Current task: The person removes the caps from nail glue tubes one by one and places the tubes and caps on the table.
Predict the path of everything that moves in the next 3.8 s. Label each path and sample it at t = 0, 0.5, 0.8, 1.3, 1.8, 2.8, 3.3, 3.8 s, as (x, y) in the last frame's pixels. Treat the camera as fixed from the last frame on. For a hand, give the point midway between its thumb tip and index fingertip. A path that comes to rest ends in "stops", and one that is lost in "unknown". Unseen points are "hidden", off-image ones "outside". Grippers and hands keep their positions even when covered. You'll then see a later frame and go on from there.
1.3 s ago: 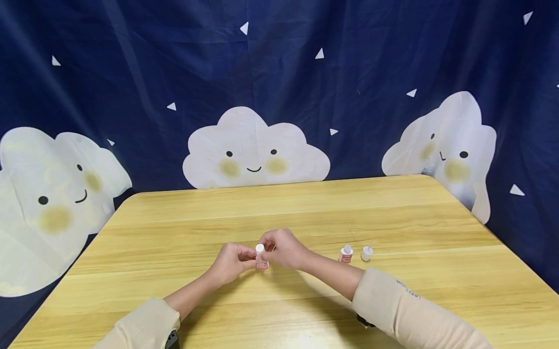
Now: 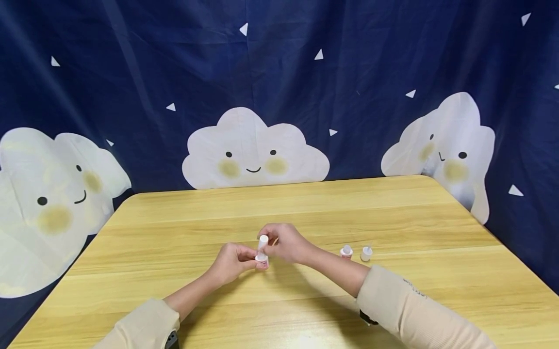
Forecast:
white glue cap with brush: (263, 242) (267, 241) (272, 243) (277, 248) (281, 250) (285, 257) stops
right hand: (259, 248) (264, 249) (266, 249) (271, 254) (275, 255) (282, 261) stops

